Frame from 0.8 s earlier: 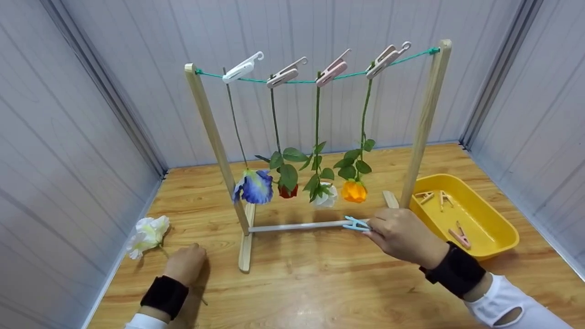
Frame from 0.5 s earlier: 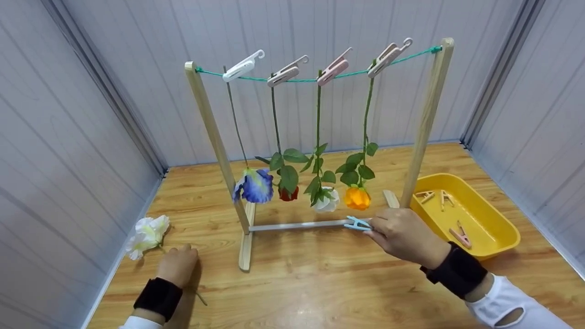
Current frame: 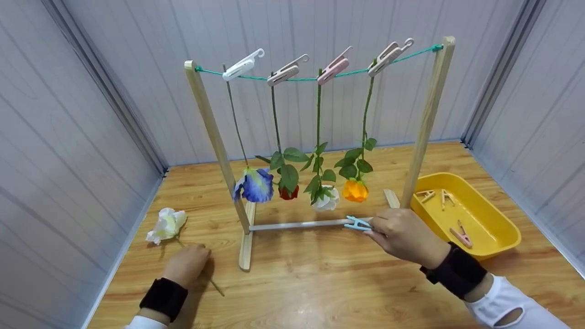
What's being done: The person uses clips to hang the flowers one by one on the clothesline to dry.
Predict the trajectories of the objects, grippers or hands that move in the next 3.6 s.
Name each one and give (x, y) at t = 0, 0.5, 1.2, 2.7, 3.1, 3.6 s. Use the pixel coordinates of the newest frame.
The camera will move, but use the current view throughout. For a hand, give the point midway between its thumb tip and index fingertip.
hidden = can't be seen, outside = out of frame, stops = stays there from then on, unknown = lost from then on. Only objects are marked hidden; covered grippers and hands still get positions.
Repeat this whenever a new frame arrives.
white iris flower with long bare stem: (168, 226) (180, 238) (219, 241) (389, 206) (396, 183) (390, 176)
light blue clip: (358, 224) (360, 222) (374, 202) (425, 114) (437, 95) (437, 58)
left hand: (199, 262) (222, 243) (266, 221) (401, 144) (403, 118) (397, 108)
right hand: (366, 230) (369, 228) (381, 207) (431, 123) (444, 102) (443, 67)

